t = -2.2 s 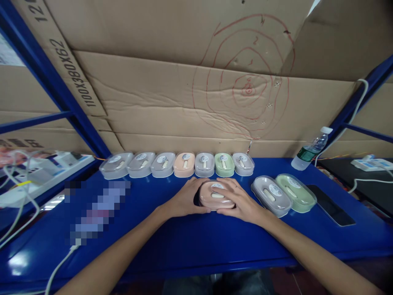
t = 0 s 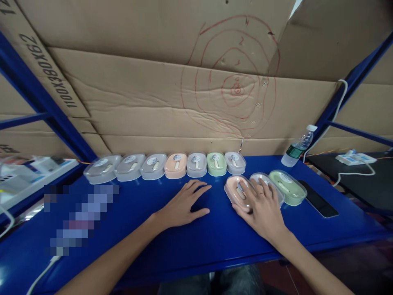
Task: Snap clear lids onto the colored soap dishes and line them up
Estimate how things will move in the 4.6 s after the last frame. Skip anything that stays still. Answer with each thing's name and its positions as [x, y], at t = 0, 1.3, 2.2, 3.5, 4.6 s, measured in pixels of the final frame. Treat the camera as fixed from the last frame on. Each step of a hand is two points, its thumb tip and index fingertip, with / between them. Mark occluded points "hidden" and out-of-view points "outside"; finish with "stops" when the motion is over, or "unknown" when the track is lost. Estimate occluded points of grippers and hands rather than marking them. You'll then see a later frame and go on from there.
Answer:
pink soap dish with clear lid: [239, 193] [240, 188] [240, 188] [238, 179] [234, 164]
gray soap dish with clear lid: [268, 187] [268, 187] [268, 187] [257, 176] [252, 161]
green soap dish with clear lid: [288, 187] [288, 187] [288, 187] [281, 176] [268, 162]
gray soap dish tray: [235, 163] [236, 159] [202, 199] [205, 193] [205, 194]
clear lid with sticker: [235, 160] [236, 156] [202, 194] [204, 189] [205, 189]
left hand: [209, 211]/[215, 186] [206, 202]/[209, 189] [200, 216]/[207, 180] [203, 210]/[206, 178] [204, 210]/[207, 178]
right hand: [236, 204]/[240, 181] [232, 162]/[237, 151] [214, 213]/[194, 189] [247, 191]/[255, 169] [235, 174]/[230, 161]

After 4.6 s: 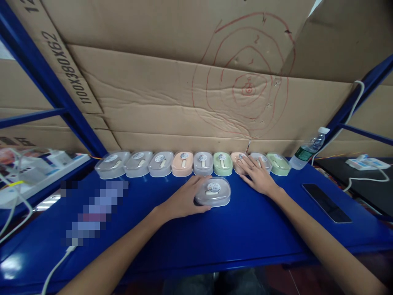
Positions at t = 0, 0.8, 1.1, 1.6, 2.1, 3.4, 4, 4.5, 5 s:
gray soap dish tray: [212, 193] [212, 193] [213, 192] [214, 194] [213, 193] [221, 179] [216, 187] [212, 194] [213, 194]
clear lid with sticker: [213, 188] [213, 188] [214, 188] [230, 179] [244, 185] [251, 185] stops
left hand: [211, 209]/[215, 177] [210, 208]/[214, 177] [212, 208]/[212, 175] [212, 213]/[209, 175] [209, 213]/[211, 178] [211, 214]/[209, 172] [208, 212]/[209, 172] [209, 213]/[211, 176] [209, 215]/[212, 182]
right hand: [242, 175]/[237, 161] [246, 173]/[243, 160] [214, 205]/[210, 178] [227, 189]/[224, 172] [245, 198]/[238, 177] [222, 186]/[218, 174] [216, 197]/[217, 174] [211, 209]/[206, 191] [217, 203]/[214, 180]

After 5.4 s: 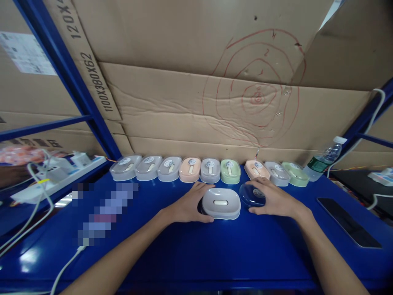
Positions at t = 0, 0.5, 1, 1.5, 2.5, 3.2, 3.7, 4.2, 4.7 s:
clear lid with sticker: [254, 194] [253, 184] [226, 198] [225, 199] [223, 199] [222, 200] [222, 200] [222, 198] [226, 202]
right hand: [251, 210]/[245, 184] [247, 194]/[244, 175] [222, 212]/[219, 192] [221, 215]/[217, 194] [220, 216]/[213, 194] [221, 218]/[214, 193] [221, 216]/[214, 192] [220, 217]/[211, 196] [223, 219]/[218, 194]

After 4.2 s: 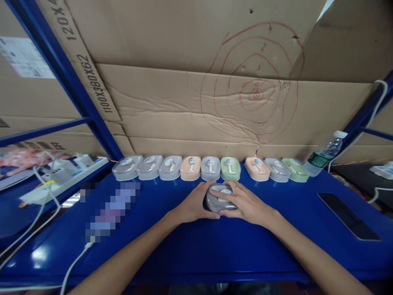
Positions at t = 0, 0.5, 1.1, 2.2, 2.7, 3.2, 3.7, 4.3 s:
gray soap dish tray: [220, 199] [225, 203] [281, 196] [315, 202] stops
clear lid with sticker: [222, 195] [226, 200] [281, 193] [315, 198] stops
green soap dish tray: [230, 169] [230, 169] [230, 169] [230, 169] [234, 175] [226, 199] [225, 201] [224, 203]
clear lid with sticker: [230, 164] [230, 164] [230, 164] [230, 164] [234, 171] [227, 194] [224, 197] [224, 199]
left hand: [221, 221]/[218, 182] [222, 221]/[221, 182] [222, 218]/[221, 187] [110, 232]/[116, 205] [194, 200]/[195, 187] [228, 214]/[225, 180] [226, 222]/[227, 184] [225, 221]/[224, 180]
right hand: [221, 214]/[212, 194] [223, 216]/[218, 192] [274, 198]/[280, 186] [278, 194]/[288, 175] [228, 187]/[231, 176] [229, 210]/[224, 189] [225, 215]/[219, 191] [224, 218]/[218, 193]

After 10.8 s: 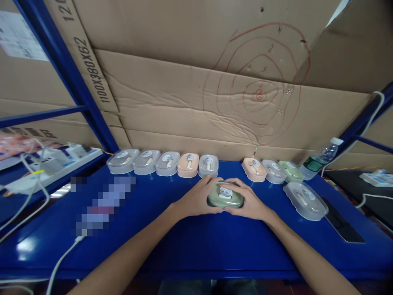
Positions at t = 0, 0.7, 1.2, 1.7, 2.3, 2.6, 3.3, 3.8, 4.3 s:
green soap dish tray: [225, 197] [222, 196] [220, 196] [216, 196] [218, 196] [218, 196] [230, 180] [243, 174] [245, 173]
clear lid with sticker: [225, 193] [236, 177] [238, 178] [239, 180] [239, 183] stops
cream soap dish base: [223, 207] [222, 208] [220, 209] [217, 209] [217, 208] [217, 207] [220, 199] stops
left hand: [222, 212]/[226, 182] [220, 215]/[219, 180] [214, 215]/[215, 185] [211, 215]/[214, 180] [215, 213]/[220, 181] [215, 213]/[219, 181] [217, 214]/[217, 178] [216, 215]/[216, 181] [214, 213]/[216, 181]
right hand: [224, 210]/[219, 186] [234, 185]/[234, 171] [234, 182]/[239, 172] [237, 188]/[237, 176] [217, 212]/[214, 188] [217, 211]/[214, 189] [232, 187]/[228, 177] [239, 180]/[242, 171] [244, 178]/[245, 170]

